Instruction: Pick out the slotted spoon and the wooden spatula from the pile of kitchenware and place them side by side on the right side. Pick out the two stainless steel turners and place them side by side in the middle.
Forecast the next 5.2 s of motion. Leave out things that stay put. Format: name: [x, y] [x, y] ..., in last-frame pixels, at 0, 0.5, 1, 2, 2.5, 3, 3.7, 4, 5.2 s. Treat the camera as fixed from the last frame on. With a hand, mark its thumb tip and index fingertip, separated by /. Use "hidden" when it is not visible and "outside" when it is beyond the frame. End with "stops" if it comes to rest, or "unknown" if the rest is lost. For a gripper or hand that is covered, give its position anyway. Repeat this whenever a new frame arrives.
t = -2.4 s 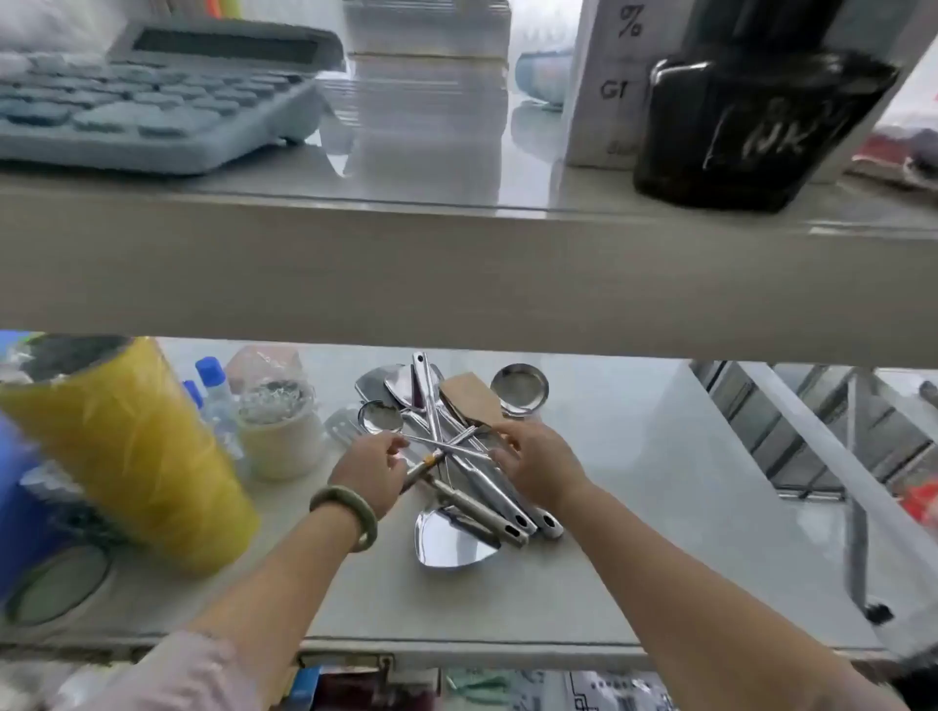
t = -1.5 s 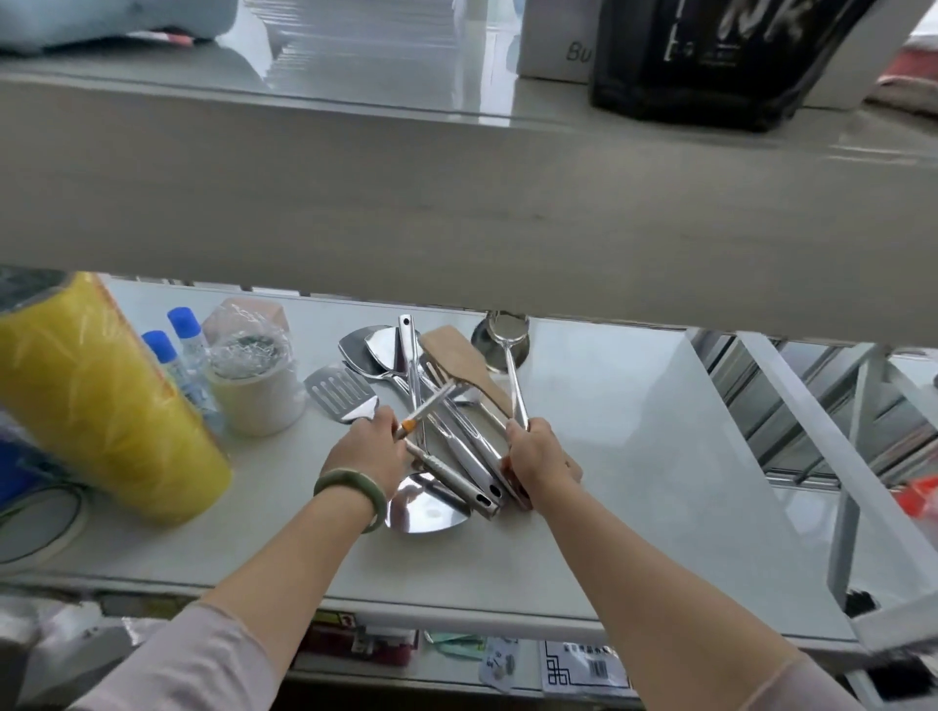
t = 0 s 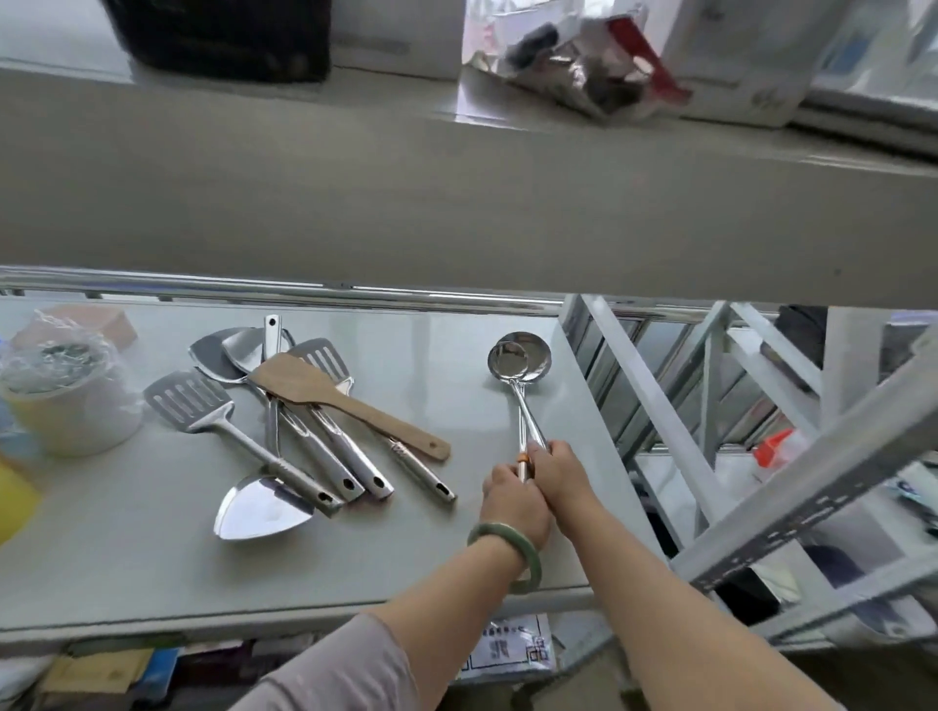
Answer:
large steel ladle with orange-trimmed handle: [522, 432] [565, 435] stops
small steel ladle: [528, 415] [560, 417] stops
wooden spatula: [349, 405] [349, 405] [351, 404] [518, 424] stops
slotted steel turner: [375, 421] [375, 421] [375, 421] [375, 421] [375, 421] [368, 400] [249, 432] [249, 407] [483, 425]
slotted steel turner: [249, 443] [249, 443] [249, 443] [249, 443] [249, 443] [247, 448] [220, 432] [240, 410] [486, 424]
left hand: [528, 477]/[522, 471] [547, 479]/[553, 472] [259, 428]/[284, 411] [520, 464]/[531, 475] [331, 426]/[357, 411] [222, 452]/[241, 431] [247, 419]/[264, 444] [247, 407]/[255, 401] [474, 445]/[485, 450]
right hand: [528, 443]/[523, 457] [562, 455]/[564, 465] [405, 429]/[401, 402] [520, 463]/[524, 447] [426, 446]/[432, 423] [386, 449]/[383, 440] [271, 458]/[282, 453] [269, 452]/[275, 457] [492, 437]/[482, 447]

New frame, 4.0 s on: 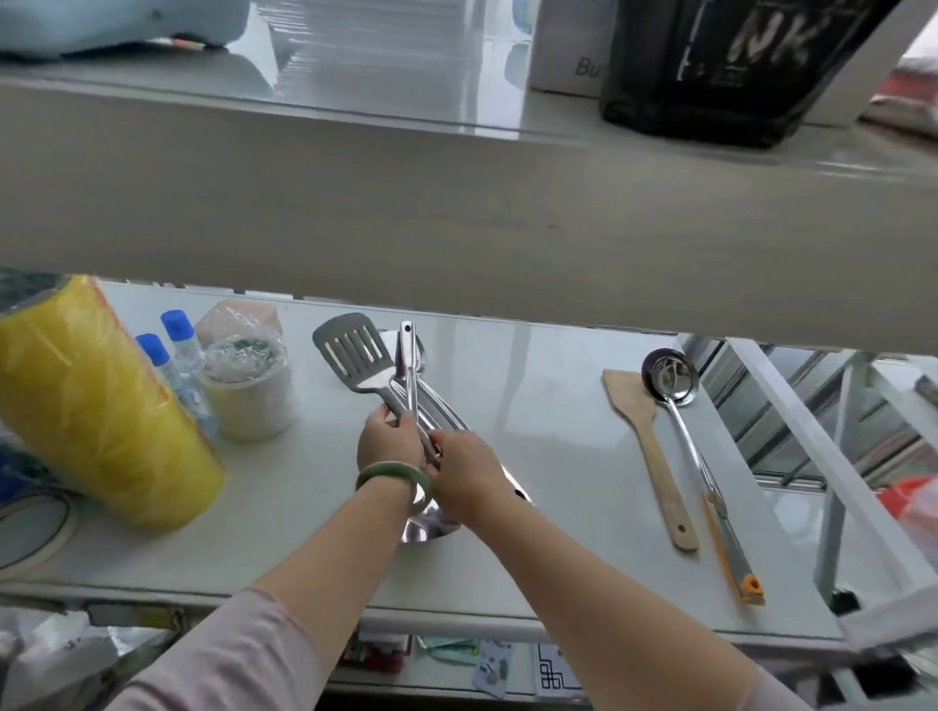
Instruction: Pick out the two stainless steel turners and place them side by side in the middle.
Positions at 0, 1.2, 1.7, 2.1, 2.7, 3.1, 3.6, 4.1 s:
slotted steel turner: [403, 410] [612, 449] stops
slotted steel turner: [399, 413] [616, 449] [623, 454] stops
solid steel wok turner: [413, 410] [413, 410] [416, 434] [414, 435] [420, 423] [465, 381] [430, 462] [450, 448]
solid steel wok turner: [432, 424] [432, 424] [432, 424] [434, 424] [445, 426] [469, 424] [470, 442] [472, 450]
solid steel wok turner: [454, 422] [454, 422] [454, 422] [453, 420] [461, 419] [487, 419] [492, 446] [498, 448]
left hand: [406, 412]/[407, 405] [621, 471]/[627, 475] [420, 391]/[439, 374] [417, 449]/[418, 444] [398, 421]/[414, 426] [464, 389]/[462, 379] [424, 395]/[437, 414] [447, 424]/[451, 387]
right hand: [425, 457]/[427, 461] [636, 464]/[620, 472] [553, 436]/[556, 399] [482, 456]/[468, 434] [478, 473]/[473, 426] [501, 481]/[499, 436] [483, 514]/[503, 456] [480, 504]/[510, 459]

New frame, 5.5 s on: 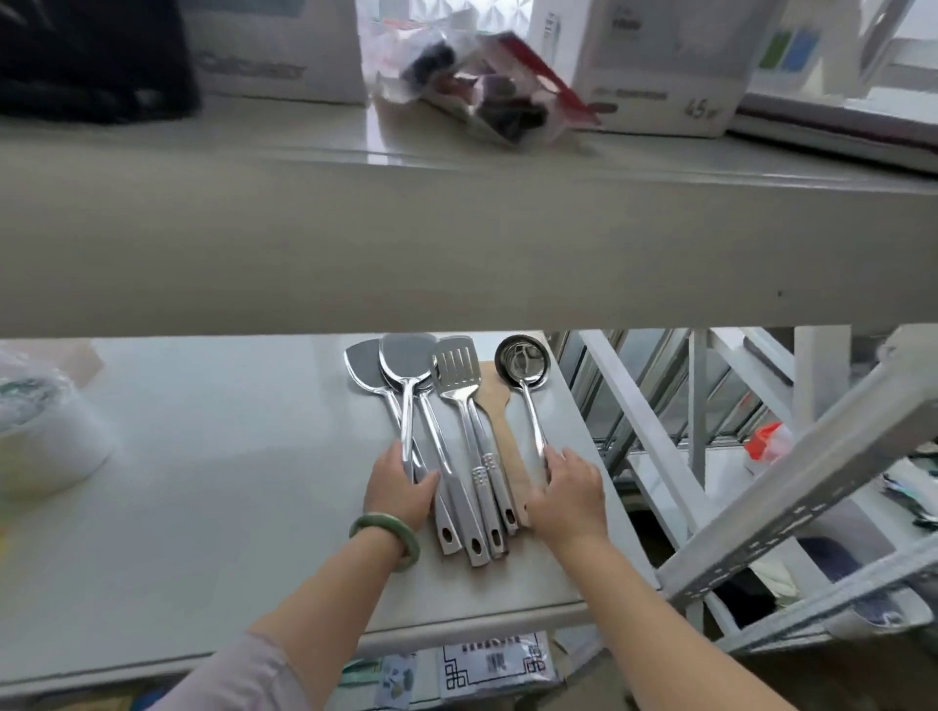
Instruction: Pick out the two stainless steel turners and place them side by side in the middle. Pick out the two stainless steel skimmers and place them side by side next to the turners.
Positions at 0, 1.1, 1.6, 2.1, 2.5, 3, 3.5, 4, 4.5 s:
slotted steel turner: [473, 447] [492, 433] [491, 454] [491, 454] [491, 454] [491, 454] [491, 454] [481, 438] [478, 454]
solid steel wok turner: [409, 447] [440, 445] [420, 444] [357, 438] [228, 441] [169, 457] [133, 465] stops
solid steel wok turner: [412, 450] [452, 452] [434, 453] [373, 447] [247, 453] [202, 461] stops
solid steel wok turner: [443, 457] [472, 444] [449, 452] [383, 450] [258, 455] [219, 461] [228, 466] [235, 467] [235, 467]
left hand: [437, 475]/[414, 452] [450, 508]/[430, 480] [423, 490]/[413, 491] [370, 491]/[349, 484] [231, 494]/[217, 489] [164, 510]/[158, 506] [120, 511]/[106, 519] [327, 470]/[318, 438] [488, 521]/[478, 499]
right hand: [534, 479]/[542, 454] [477, 475]/[475, 438] [441, 483]/[439, 485] [368, 479]/[357, 477] [239, 486]/[227, 485] [193, 489]/[182, 493] [216, 497]/[207, 504] [475, 458]/[471, 430] [497, 491]/[493, 478]

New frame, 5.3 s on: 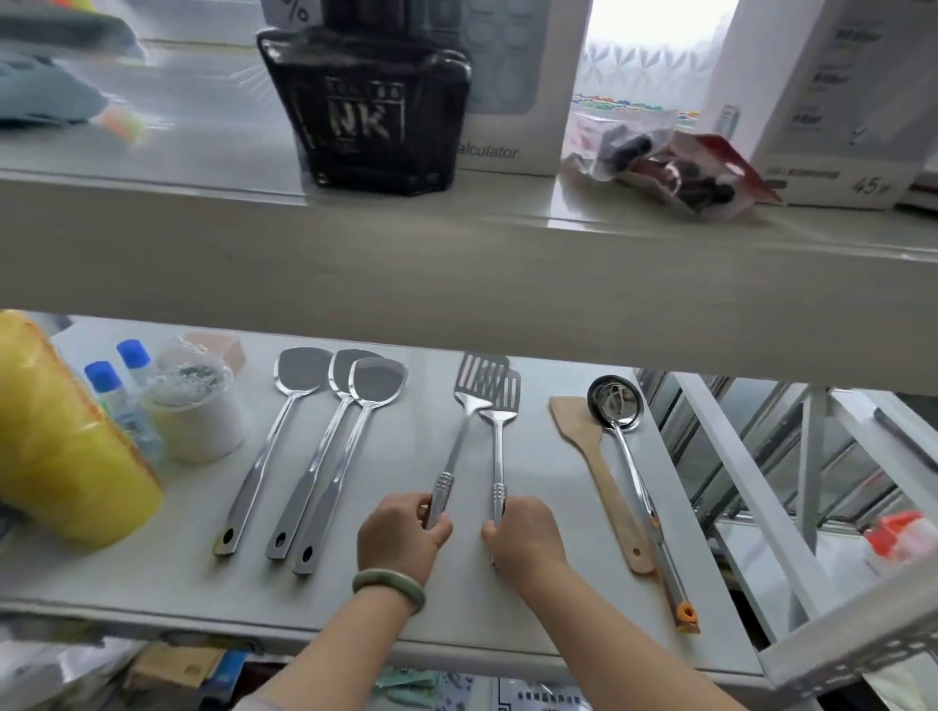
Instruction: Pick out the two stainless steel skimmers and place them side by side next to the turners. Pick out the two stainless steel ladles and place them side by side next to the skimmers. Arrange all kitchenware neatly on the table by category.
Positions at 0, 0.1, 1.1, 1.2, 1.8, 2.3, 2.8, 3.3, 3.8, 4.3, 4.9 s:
large steel ladle with orange-trimmed handle: [643, 495] [643, 495] [643, 495] [643, 495] [636, 503] [598, 460] [510, 471] [531, 474] [573, 482] stops
small steel ladle: [636, 475] [636, 475] [636, 475] [635, 475] [635, 478] [631, 440] [556, 470] [560, 469] [588, 475] stops
wooden spatula: [604, 481] [604, 481] [604, 481] [604, 481] [604, 481] [604, 481] [604, 481] [605, 481] [645, 486] [638, 488] [638, 488]
slotted steel turner: [453, 459] [427, 453] [417, 455] stops
slotted steel turner: [498, 469] [492, 466] [467, 457] stops
left hand: [448, 509]/[437, 500] [428, 505]/[420, 506] [593, 549]/[581, 529] [635, 566]/[616, 550] [669, 586]/[639, 562] [634, 532]/[616, 521] [538, 541]/[518, 538] [545, 544]/[524, 489] [593, 538]/[568, 494] [269, 505]/[275, 475] [247, 500]/[255, 464]
right hand: [490, 517]/[501, 520] [484, 511]/[494, 514] [653, 512]/[667, 513] [649, 519]/[656, 532] [630, 517]/[648, 542] [645, 491]/[627, 485] [553, 519]/[558, 537] [615, 523]/[613, 501] [648, 528]/[661, 513] [366, 479]/[371, 446] [281, 499]/[304, 456]

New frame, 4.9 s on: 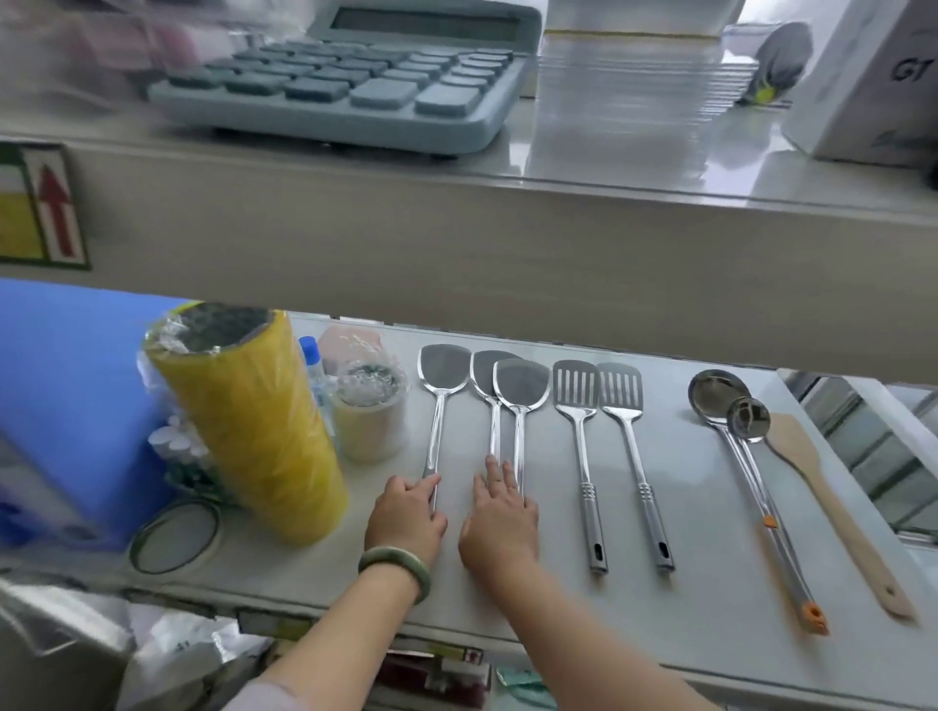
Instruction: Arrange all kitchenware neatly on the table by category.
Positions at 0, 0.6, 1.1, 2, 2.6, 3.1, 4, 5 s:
slotted steel turner: [585, 468] [585, 468] [585, 468] [585, 468] [585, 468] [585, 468] [637, 477] [642, 474]
slotted steel turner: [639, 468] [639, 468] [639, 468] [639, 468] [639, 468] [639, 469] [686, 480] [695, 486]
solid steel wok turner: [519, 462] [541, 463] [588, 458] [583, 462] [571, 467] stops
left hand: [440, 505]/[435, 467] [435, 505]/[434, 465] [435, 507]/[433, 464] [501, 511]/[472, 477] [514, 536]/[487, 497] [586, 523]/[582, 481] [661, 547]/[638, 530] [809, 575]/[771, 537]
right hand: [472, 505]/[481, 461] [534, 503]/[523, 467] [530, 481]/[539, 447] [570, 502]/[584, 472] [567, 515]/[578, 498] [652, 520]/[649, 508] [713, 540]/[715, 546] [785, 530]/[785, 512]

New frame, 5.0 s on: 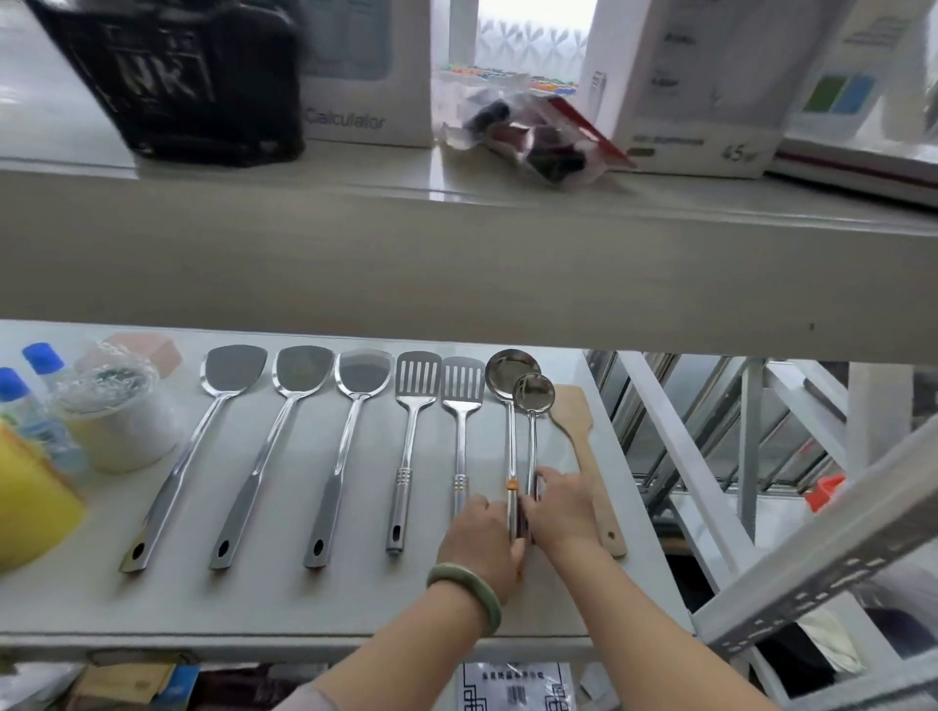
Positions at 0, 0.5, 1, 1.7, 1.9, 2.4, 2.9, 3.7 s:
large steel ladle with orange-trimmed handle: [511, 459] [528, 461] [530, 455] [534, 451] [537, 451] [534, 454] [542, 455] [542, 455]
small steel ladle: [533, 452] [565, 474] [574, 491] [574, 491] [577, 493] [576, 493] [577, 484] [577, 484]
wooden spatula: [589, 468] [589, 468] [595, 476] [618, 495] stops
left hand: [522, 528]/[506, 497] [549, 530]/[520, 522] [547, 513]/[519, 495] [547, 508]/[524, 493] [552, 514]/[526, 500] [547, 521]/[523, 507] [475, 533]/[452, 500] [457, 509]/[435, 484]
right hand: [526, 490]/[535, 473] [569, 523]/[566, 517] [599, 510]/[600, 493] [635, 550]/[639, 544] [593, 529]/[602, 502] [579, 534]/[577, 528] [520, 518]/[528, 476] [520, 510]/[543, 472]

